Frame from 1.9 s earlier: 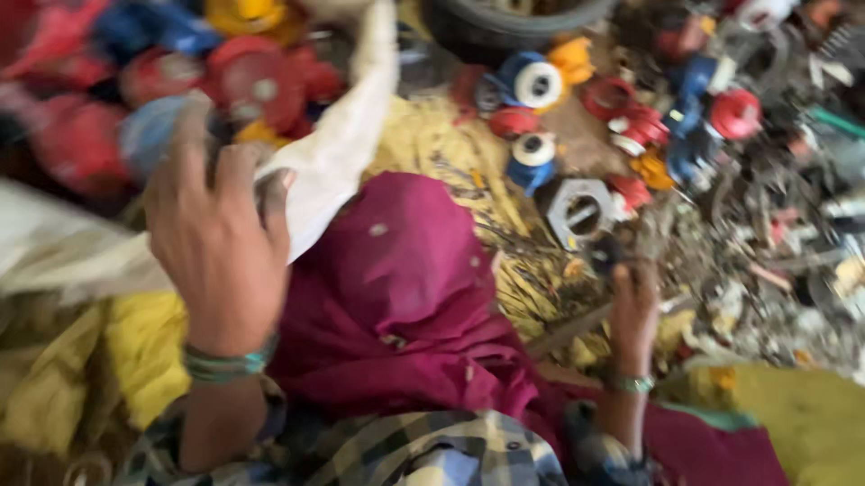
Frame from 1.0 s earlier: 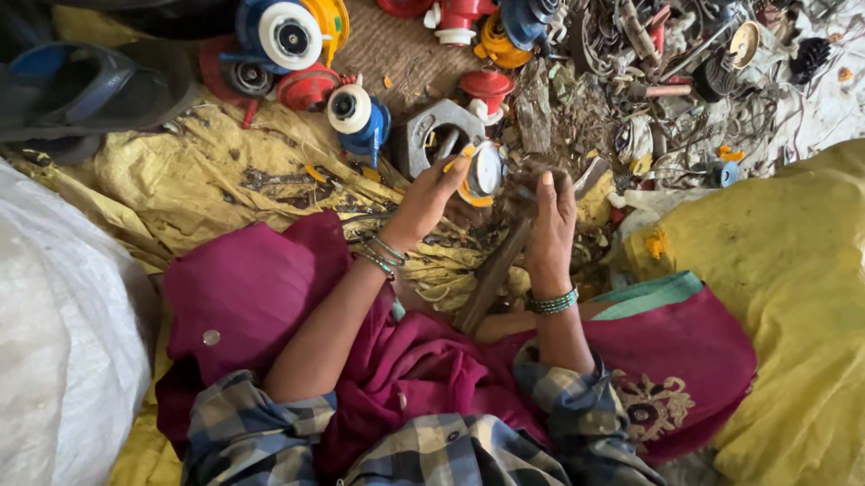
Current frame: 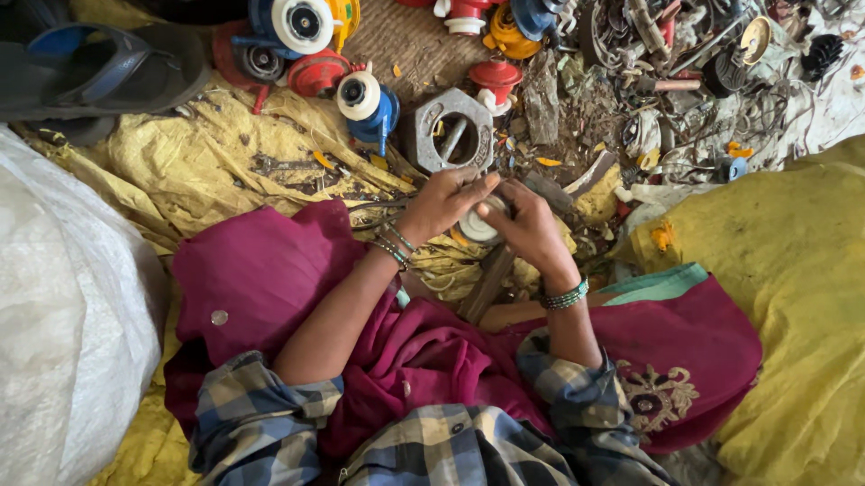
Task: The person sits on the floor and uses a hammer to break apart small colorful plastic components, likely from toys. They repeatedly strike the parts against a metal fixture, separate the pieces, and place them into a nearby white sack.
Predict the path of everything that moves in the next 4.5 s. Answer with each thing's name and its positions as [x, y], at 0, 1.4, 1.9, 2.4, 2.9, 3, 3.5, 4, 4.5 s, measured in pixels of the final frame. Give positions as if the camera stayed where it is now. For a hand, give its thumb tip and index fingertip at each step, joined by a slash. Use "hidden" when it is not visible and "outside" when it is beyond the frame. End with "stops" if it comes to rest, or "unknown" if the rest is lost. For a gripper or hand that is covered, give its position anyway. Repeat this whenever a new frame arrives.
round white disc with black rim: [480, 221] [453, 217] [458, 244] [440, 231] [432, 243] [427, 240] [433, 244] [425, 238] [416, 271]
left hand: [493, 180]/[478, 199] [466, 158]/[444, 187] [491, 202]/[475, 203] [464, 169]/[451, 187] [440, 155]/[427, 178] [441, 157]/[424, 180] [477, 192]/[454, 200] [459, 163]/[439, 178] [390, 104]/[390, 124]
right hand: [478, 205]/[486, 185] [455, 220]/[461, 216] [449, 234]/[483, 237] [437, 233]/[458, 247] [453, 231]/[433, 246] [440, 228]/[431, 249] [432, 226]/[436, 220] [429, 220]/[447, 231] [429, 266]/[441, 276]

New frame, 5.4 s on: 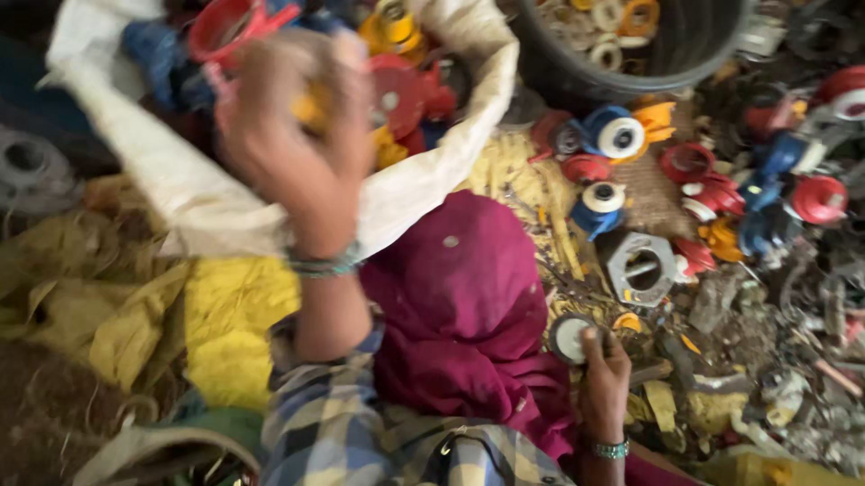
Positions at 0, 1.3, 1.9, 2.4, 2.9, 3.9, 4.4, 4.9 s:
left hand: [359, 48]/[340, 51] [538, 240]/[541, 211] [654, 237]/[659, 218] [608, 240]/[613, 235] [602, 237]/[605, 230] [608, 226]/[605, 231] [597, 194]/[602, 192] [591, 181]/[597, 176]
right hand: [589, 329]/[577, 331] outside [850, 376]/[848, 369] [798, 385]/[798, 376] [736, 384]/[747, 406] [745, 398]/[753, 410] [747, 318]/[739, 316] unknown

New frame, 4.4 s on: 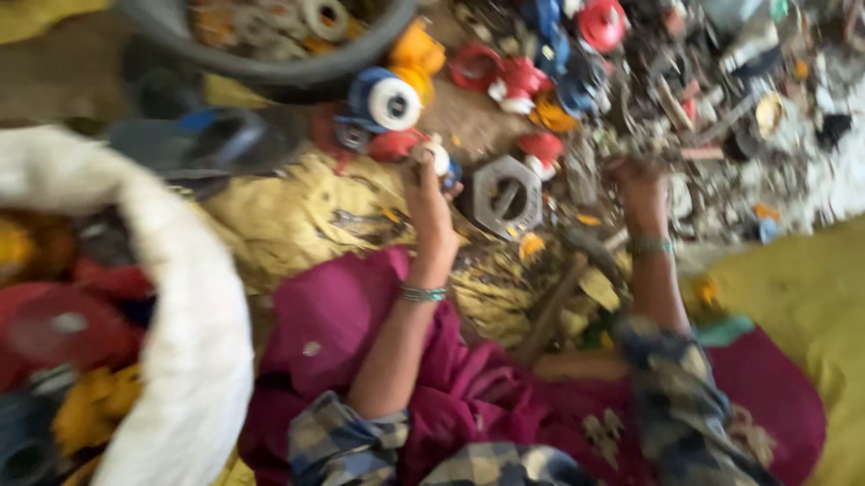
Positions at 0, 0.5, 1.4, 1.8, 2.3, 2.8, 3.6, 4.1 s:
small orange sliver: [588, 219] [588, 219] [588, 219] [574, 195] hidden hidden hidden hidden
left hand: [423, 154]/[428, 143] [409, 144]/[413, 129] [443, 169]/[445, 170] [446, 172]/[460, 173] [446, 176]/[461, 181] [439, 170]/[446, 167] [437, 176]/[442, 173] [432, 170]/[456, 171]

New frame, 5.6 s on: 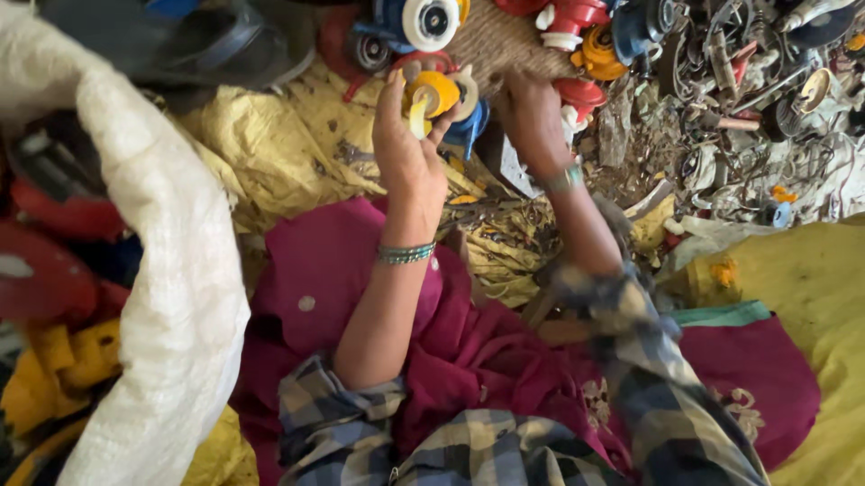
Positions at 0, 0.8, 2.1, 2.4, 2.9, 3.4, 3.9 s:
yellow cap piece with silver centre: [431, 94] [450, 93] hidden [56, 227] [56, 227] hidden hidden
left hand: [392, 82]/[409, 67] [407, 72]/[435, 64] outside [433, 143]/[404, 121] [433, 101]/[434, 106] [442, 82]/[440, 86] [448, 86]/[445, 84]
right hand: [498, 89]/[494, 82] [497, 167]/[497, 147] [560, 166]/[570, 157] [488, 162]/[482, 153] [456, 148]/[464, 134] [509, 158]/[501, 145] [495, 166]/[488, 141]

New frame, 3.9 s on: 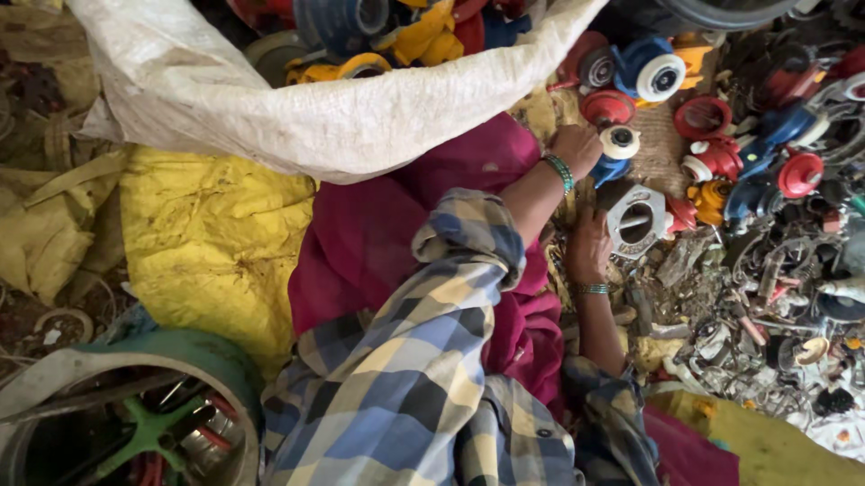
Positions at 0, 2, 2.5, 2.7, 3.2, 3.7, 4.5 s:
left hand: [596, 143]/[592, 142] [475, 117]/[458, 107] [574, 176]/[564, 174] [535, 206]/[529, 209] [531, 212]/[523, 216] [573, 205]/[563, 207] [590, 193]/[583, 199]
right hand: [570, 228]/[581, 206] [648, 269]/[664, 249] [627, 289]/[631, 286] [583, 282]/[586, 281] [547, 256]/[552, 253] [570, 248]/[571, 248] [540, 260]/[541, 253]

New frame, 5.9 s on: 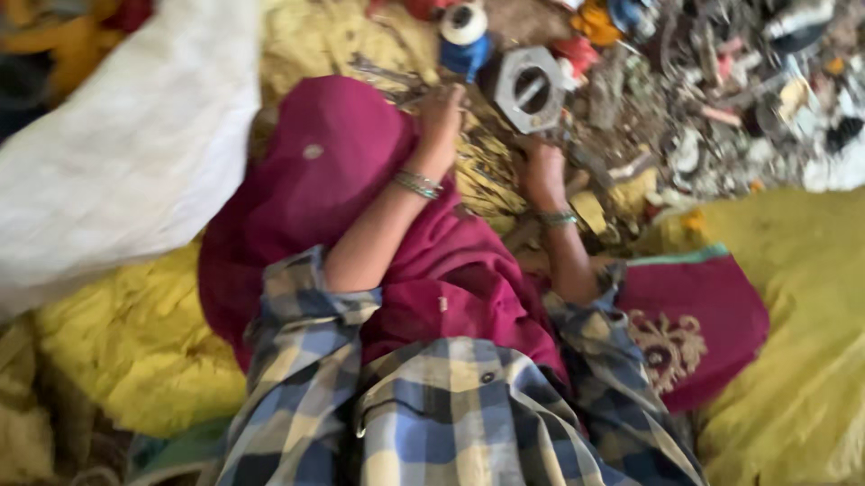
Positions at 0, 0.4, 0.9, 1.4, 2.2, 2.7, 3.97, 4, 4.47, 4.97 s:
red regulator with white knob: [573, 59] [573, 59] [573, 59] [573, 59] [573, 59] [573, 59] [573, 59] [573, 59] [571, 58] [587, 47]
left hand: [463, 77]/[464, 89] [465, 64]/[464, 76] [478, 82]/[487, 101] [411, 4]/outside [266, 22]/outside [511, 94]/[506, 68] [506, 109]/[506, 87] [506, 109]/[506, 88] [508, 131]/[504, 121] [501, 113]/[494, 106]
right hand: [513, 149]/[511, 138] [476, 168]/[477, 157] [517, 140]/[522, 130] [550, 114]/[546, 107] [609, 112]/[611, 109] [636, 116]/[634, 113] [610, 67]/[594, 73] [610, 65]/[595, 70] [568, 76]/[584, 70] [541, 30]/[545, 28]

